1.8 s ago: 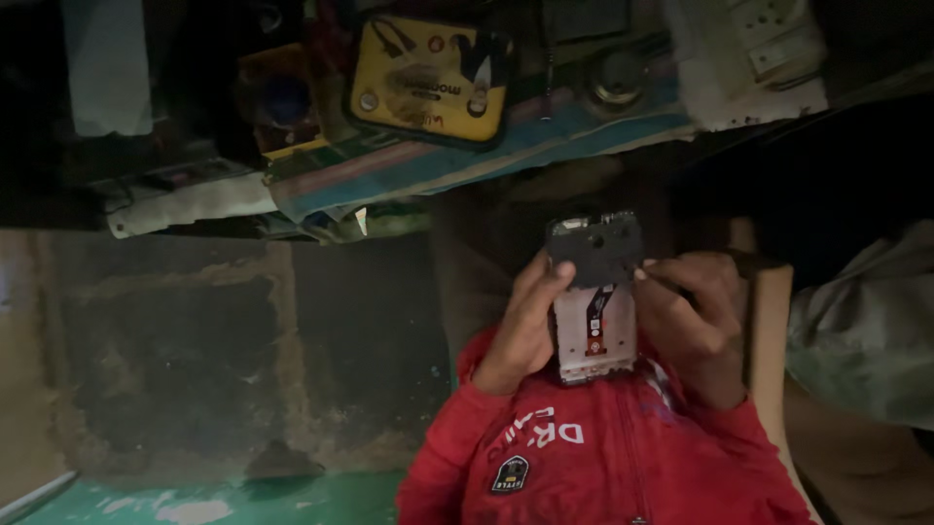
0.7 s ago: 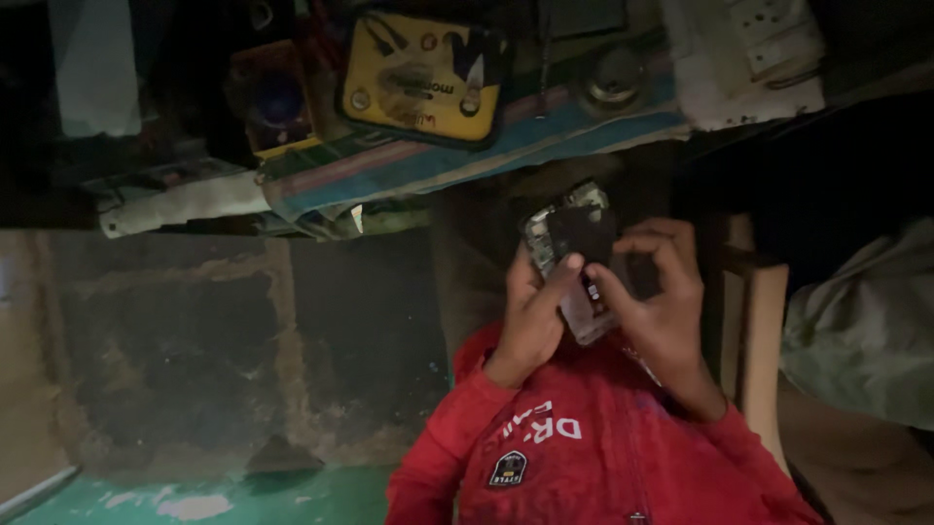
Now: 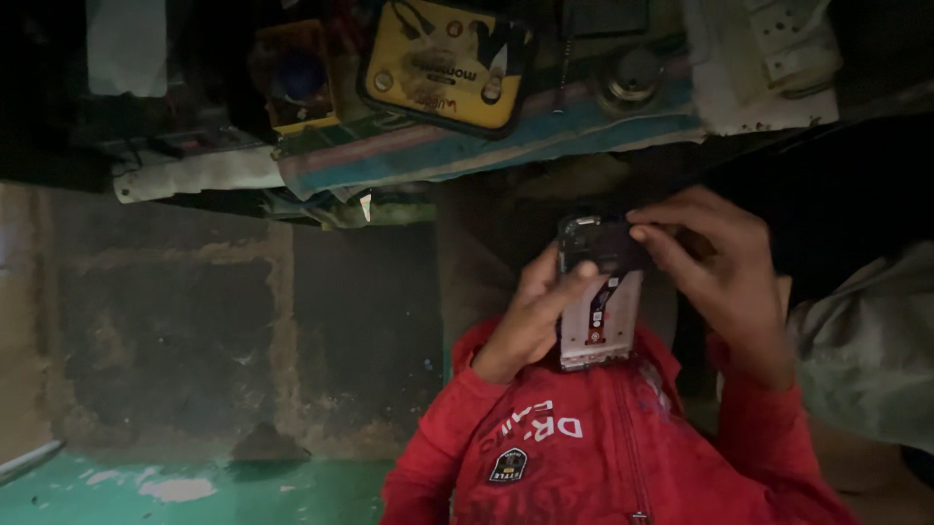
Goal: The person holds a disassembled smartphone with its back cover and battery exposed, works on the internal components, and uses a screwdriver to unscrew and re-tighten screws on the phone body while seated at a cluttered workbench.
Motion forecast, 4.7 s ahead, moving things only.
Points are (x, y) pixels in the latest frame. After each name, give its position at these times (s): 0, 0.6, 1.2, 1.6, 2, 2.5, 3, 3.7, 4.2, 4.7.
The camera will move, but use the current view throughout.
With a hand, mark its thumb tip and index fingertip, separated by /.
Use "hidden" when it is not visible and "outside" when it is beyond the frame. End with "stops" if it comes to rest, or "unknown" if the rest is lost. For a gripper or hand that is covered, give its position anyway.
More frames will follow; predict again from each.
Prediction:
opened smartphone body: (598, 292) (685, 324) (677, 337) (676, 339) (663, 318) (658, 324) (652, 299) (606, 291) (587, 355) (584, 305)
black plastic motherboard cover: (604, 245) (695, 270) (684, 289) (681, 292) (663, 303) (641, 274) (636, 243) (583, 234) (563, 292) (570, 249)
left hand: (587, 266)/(602, 237) (668, 284)/(688, 265) (658, 290)/(679, 298) (671, 303)/(676, 299) (677, 317)/(666, 283) (648, 270)/(650, 260) (628, 263)/(629, 252) (578, 268)/(585, 230) (528, 327)/(580, 284) (535, 278)/(585, 255)
right hand: (640, 236)/(638, 214) (743, 263)/(759, 244) (702, 291)/(735, 254) (710, 287)/(710, 271) (694, 309)/(693, 293) (677, 289)/(667, 280) (671, 253)/(656, 254) (710, 6)/outside (678, 66)/(697, 11) (599, 285)/(579, 238)

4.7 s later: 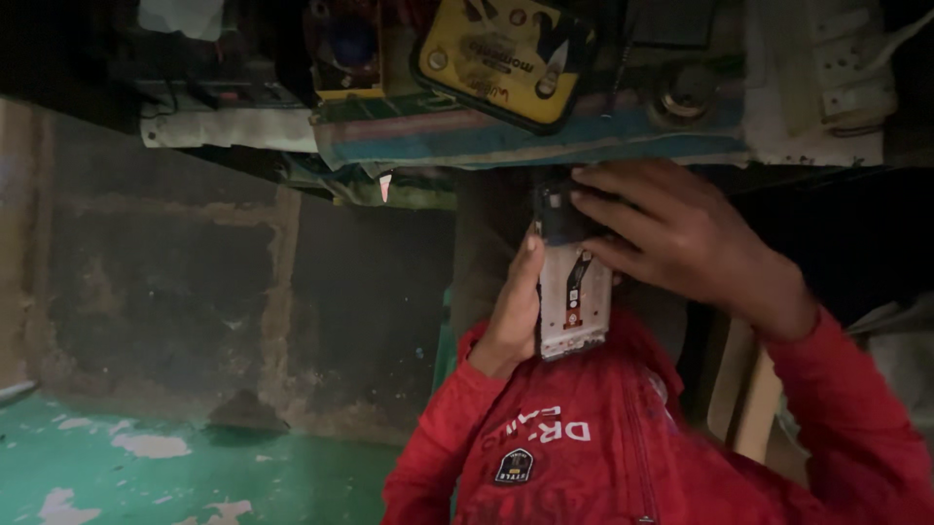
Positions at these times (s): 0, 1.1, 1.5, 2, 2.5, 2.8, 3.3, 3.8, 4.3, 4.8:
opened smartphone body: (572, 270) (584, 276) (589, 276) (621, 258) (611, 170) (627, 148) (663, 167) (650, 168) (678, 186) (680, 184)
black plastic motherboard cover: (569, 209) hidden hidden hidden outside stops
phone battery: (671, 20) (671, 20) (679, 7) outside (713, 154) (679, 185) (686, 208) (670, 209) (684, 226) (688, 221)
left hand: (531, 238)/(579, 226) (536, 228)/(609, 211) (545, 229)/(613, 213) (580, 208)/(644, 193) (555, 159)/(610, 137) (570, 167)/(630, 135) (660, 202)/(670, 117) (667, 186)/(662, 104) (692, 230)/(715, 139) (692, 208)/(716, 132)
right hand: (590, 247)/(579, 198) (718, 28)/(739, 3) (677, 45)/outside outside (665, 202)/(757, 131) (650, 227)/(724, 166) (645, 249)/(717, 201) (666, 275)/(710, 212) (678, 288)/(736, 230) (669, 282)/(736, 225)

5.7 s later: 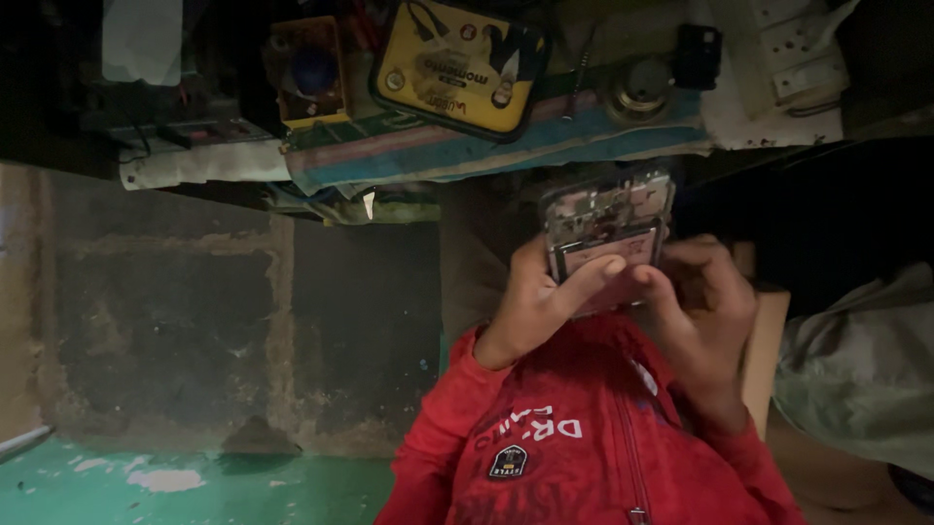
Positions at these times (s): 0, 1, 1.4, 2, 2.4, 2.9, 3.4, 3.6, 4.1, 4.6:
opened smartphone body: (607, 244) (629, 263) (620, 259) (595, 260) (601, 273) (615, 255) (622, 252) (629, 257) (628, 274) (640, 278)
phone battery: (609, 268) (599, 294) (588, 292) (585, 299) (592, 311) (604, 293) (607, 287) (612, 294) (624, 312) hidden
left hand: (614, 266)/(614, 244) (621, 304)/(624, 264) (616, 298)/(615, 252) (593, 286)/(592, 253) (597, 296)/(599, 261) (614, 285)/(610, 253) (630, 288)/(620, 249) (633, 287)/(628, 248) (623, 292)/(621, 267) (639, 297)/(639, 262)
right hand: (636, 267)/(663, 250) (629, 272)/(669, 248) (616, 262)/(658, 243) (600, 249)/(629, 228) (613, 257)/(638, 242) (627, 263)/(668, 241) (640, 263)/(664, 259) (641, 267)/(681, 266) (639, 285)/(706, 265) (652, 284)/(708, 248)

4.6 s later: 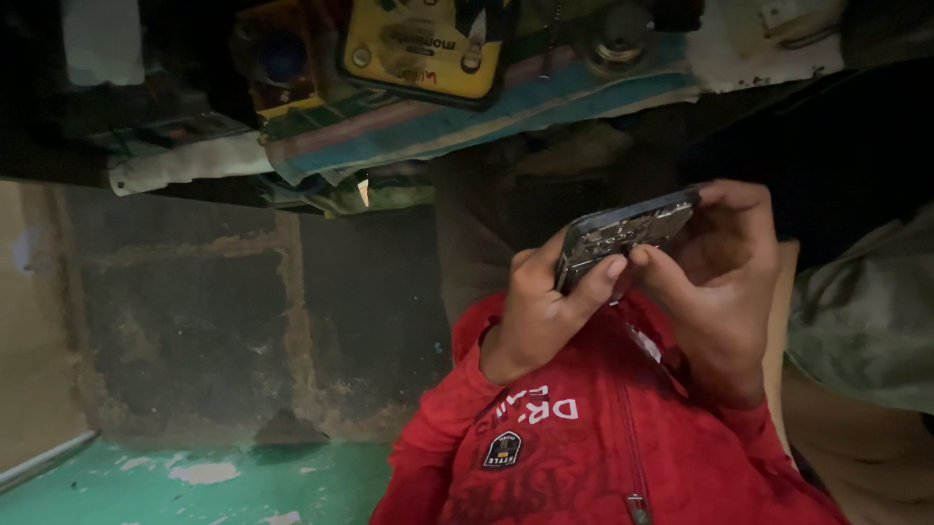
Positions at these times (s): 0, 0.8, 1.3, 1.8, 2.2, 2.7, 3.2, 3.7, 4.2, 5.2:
opened smartphone body: (622, 242) (644, 242) (619, 243) (582, 249) (546, 250) (523, 276) (568, 262) (595, 173) (594, 152) (599, 205)
black plastic motherboard cover: (676, 13) (676, 13) (676, 13) (676, 13) (676, 13) outside (757, 82) (683, 137) (598, 199) (629, 145)
phone battery: hidden hidden (612, 284) (583, 279) (551, 272) (529, 298) (567, 286) (613, 189) (618, 158) (599, 240)
left hand: (620, 261)/(621, 225) (640, 270)/(636, 236) (617, 261)/(614, 224) (570, 243)/(583, 220) (530, 228)/(548, 216) (504, 247)/(521, 235) (553, 245)/(569, 224) (552, 191)/(567, 147) (562, 167)/(572, 120) (590, 176)/(596, 143)
right hand: (635, 248)/(693, 206) (652, 247)/(709, 207) (626, 237)/(685, 206) (628, 237)/(644, 187) (673, 84)/(688, 75) (671, 25)/(675, 7) (797, 95)/(772, 108) (568, 231)/(578, 213) (570, 238)/(591, 199) (632, 207)/(675, 121)

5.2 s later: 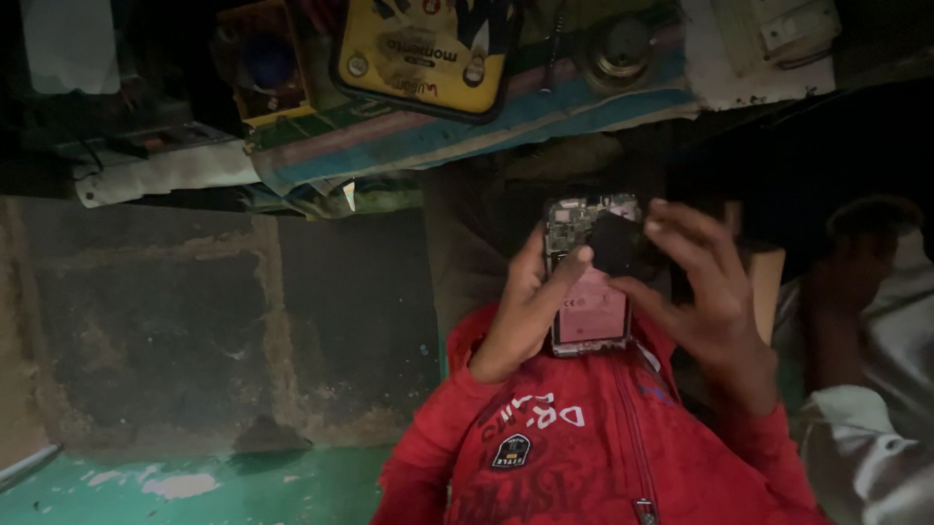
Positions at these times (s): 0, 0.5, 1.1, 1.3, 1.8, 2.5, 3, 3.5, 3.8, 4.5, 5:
opened smartphone body: (591, 277) (591, 267) (607, 276) (612, 277) (617, 285) (614, 292) (588, 299) (581, 303) (585, 297) (578, 296) (586, 284)
black plastic motherboard cover: (617, 244) (689, 250) (663, 240) (622, 248) (625, 246) (623, 257) (596, 265) (587, 259) (591, 254) (581, 252) (591, 231)
phone battery: (591, 306) (594, 287) (607, 297) (612, 307) (615, 307) (607, 319) (585, 324) (584, 325) (589, 319) (582, 317) (592, 308)
thin precision screwdriver: (555, 47) (555, 47) (555, 47) (555, 47) (555, 47) (555, 47) (555, 47) (555, 47) (555, 47) (566, 51) (830, 158)
left hand: (584, 255)/(587, 224) (595, 258)/(588, 221) (622, 290)/(608, 230) (614, 277)/(608, 232) (605, 268)/(617, 242) (599, 272)/(615, 253) (586, 264)/(582, 247) (588, 256)/(582, 244) (586, 251)/(590, 231) (578, 244)/(586, 232) (588, 228)/(599, 216)
right hand: (618, 281)/(652, 225) (677, 267)/(697, 214) (679, 238)/(715, 223) (649, 252)/(682, 226) (651, 234)/(679, 221) (649, 239)/(660, 222) (623, 257)/(632, 248) (608, 257)/(605, 242) (620, 218)/(621, 208) (554, 101)/(561, 77) (917, 112)/(898, 112)

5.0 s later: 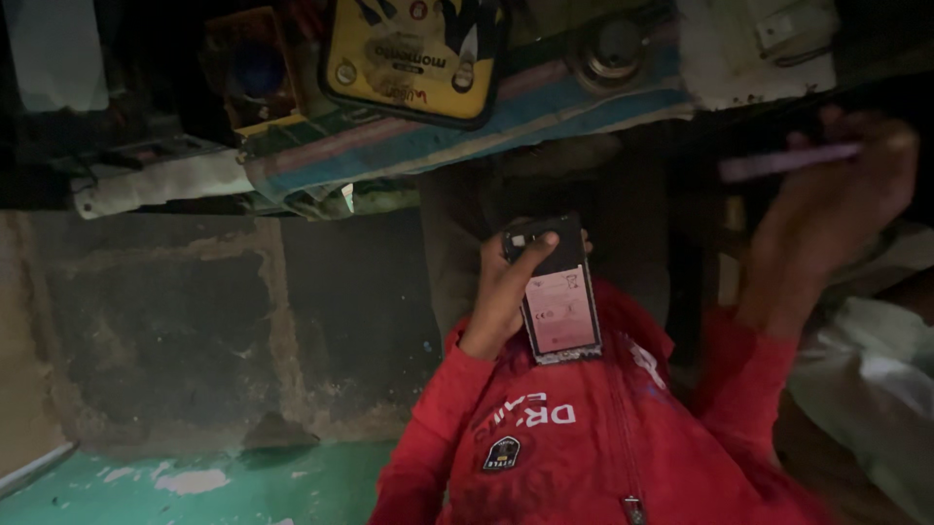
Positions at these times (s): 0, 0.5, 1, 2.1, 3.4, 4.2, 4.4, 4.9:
opened smartphone body: (555, 289) (557, 297) (538, 313) (545, 319) (501, 305) (522, 304) (527, 301) (532, 298)
black plastic motherboard cover: (544, 245) (545, 251) (520, 270) (525, 274) (478, 262) (500, 258) (507, 254) (511, 251)
phone battery: (560, 311) (564, 316) (547, 330) (553, 335) (510, 321) (531, 320) (535, 318) (539, 315)
thin precision screwdriver: (791, 160) (657, 9) (657, 4) (656, 92) (536, 102) (591, 80) (616, 94) (618, 129)
left hand: (554, 237)/(566, 224) (553, 243)/(563, 231) (528, 260)/(537, 247) (529, 266)/(537, 253) (480, 253)/(487, 237) (505, 249)/(515, 233) (512, 247)/(521, 231) (517, 243)/(523, 227)
right hand: (851, 125)/(833, 125) (654, 28)/(645, 7) (644, 23)/outside (653, 89)/(655, 77) (538, 115)/(530, 100) (568, 83)/(559, 77) (653, 73)/(659, 119) (622, 124)/(620, 119)

